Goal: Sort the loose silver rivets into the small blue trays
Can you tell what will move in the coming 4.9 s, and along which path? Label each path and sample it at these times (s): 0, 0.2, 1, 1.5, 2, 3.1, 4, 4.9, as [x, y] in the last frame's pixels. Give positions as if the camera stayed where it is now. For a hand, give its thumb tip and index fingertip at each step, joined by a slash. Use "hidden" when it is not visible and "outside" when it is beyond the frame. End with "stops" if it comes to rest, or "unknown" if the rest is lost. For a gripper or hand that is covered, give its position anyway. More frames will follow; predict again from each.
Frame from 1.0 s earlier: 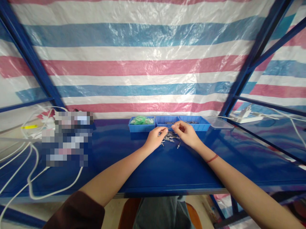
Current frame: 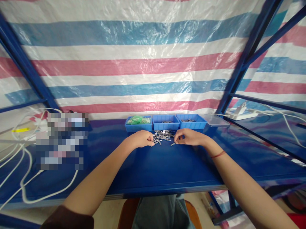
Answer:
silver rivet: [154, 144] [160, 142] hidden hidden hidden hidden hidden hidden
left hand: [154, 145]/[153, 144] [159, 142]/[159, 143] [169, 142]/[168, 133] [166, 133]/[168, 134] [167, 133]/[168, 132] [166, 141]/[166, 139] [168, 134]/[168, 132] [163, 130]/[165, 130]
right hand: [177, 143]/[175, 145] [177, 142]/[175, 145] [177, 137]/[175, 140] [169, 131]/[168, 128] [168, 131]/[168, 131] [179, 126]/[180, 131] [168, 135]/[166, 135] [170, 129]/[169, 129]

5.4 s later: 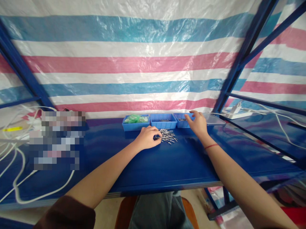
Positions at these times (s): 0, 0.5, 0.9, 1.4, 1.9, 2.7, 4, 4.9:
left hand: [160, 138]/[162, 138] [161, 139]/[160, 137] [159, 135]/[159, 135] [161, 131]/[162, 131] [160, 130]/[161, 129] [159, 137]/[158, 138] [161, 129]/[160, 129] [161, 129]/[162, 129]
right hand: [186, 114]/[188, 112] [172, 126]/[171, 129] [166, 134]/[165, 134] [164, 134]/[161, 133] [164, 130]/[164, 131] [184, 116]/[185, 115] [164, 128]/[163, 130] [164, 127]/[165, 128]

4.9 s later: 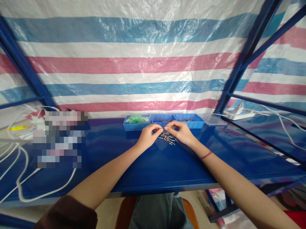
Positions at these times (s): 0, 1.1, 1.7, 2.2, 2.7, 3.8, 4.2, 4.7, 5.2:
left hand: [162, 130]/[163, 130] [162, 130]/[161, 127] [161, 129]/[162, 128] [160, 128]/[161, 127] [159, 138]/[155, 135] [161, 129]/[161, 130] [161, 129]/[162, 129] [161, 131]/[161, 129] [159, 134]/[158, 136]
right hand: [165, 128]/[166, 129] [163, 131]/[162, 134] [163, 130]/[163, 132] [165, 127]/[165, 127] [185, 116]/[188, 112] [162, 131]/[161, 133] [163, 131]/[162, 133] [166, 126]/[166, 131] [182, 119]/[181, 116]

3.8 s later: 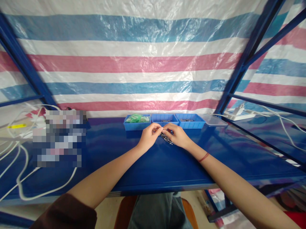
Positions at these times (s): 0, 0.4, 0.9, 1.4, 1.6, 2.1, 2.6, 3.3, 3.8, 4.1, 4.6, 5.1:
silver rivet: hidden hidden hidden hidden hidden [162, 129] [163, 130] [179, 119] hidden hidden hidden hidden
left hand: [162, 128]/[162, 129] [162, 129]/[162, 129] [161, 131]/[161, 129] [159, 134]/[159, 136] [161, 135]/[159, 135] [159, 131]/[161, 133] [162, 131]/[164, 131] [156, 131]/[157, 129] [157, 133]/[157, 136] [160, 132]/[160, 134] [163, 131]/[163, 130] [162, 131]/[163, 130]
right hand: [163, 131]/[162, 133] [163, 130]/[162, 133] [166, 126]/[167, 130] [182, 119]/[182, 116] [171, 126]/[169, 128] [165, 130]/[164, 131] [164, 129]/[164, 131] [180, 116]/[177, 123] [170, 134]/[170, 132] [166, 133]/[165, 131] [165, 132]/[164, 133] [165, 132]/[163, 133]

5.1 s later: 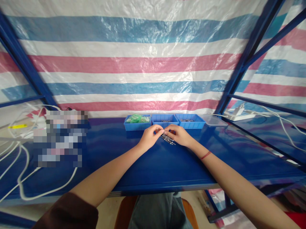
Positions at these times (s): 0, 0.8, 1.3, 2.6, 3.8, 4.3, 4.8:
right hand: [165, 133]/[164, 133] [181, 117]/[180, 118] [165, 133]/[163, 131] [167, 129]/[166, 130] [172, 132]/[168, 131] [169, 133]/[164, 132] [167, 134]/[163, 133]

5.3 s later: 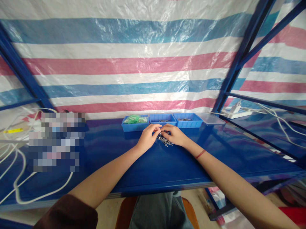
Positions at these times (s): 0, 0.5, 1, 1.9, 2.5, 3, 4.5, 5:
left hand: [159, 131]/[162, 127] [160, 131]/[161, 128] [160, 130]/[161, 128] [160, 137]/[159, 138] [162, 131]/[161, 130] [161, 130]/[162, 130] [162, 137]/[164, 136] [160, 132]/[163, 131]
right hand: [162, 133]/[159, 134] [162, 129]/[161, 129] [162, 128]/[160, 127] [172, 122]/[172, 127] [163, 134]/[163, 138] [161, 133]/[162, 136] [170, 127]/[169, 131] [164, 130]/[163, 130]

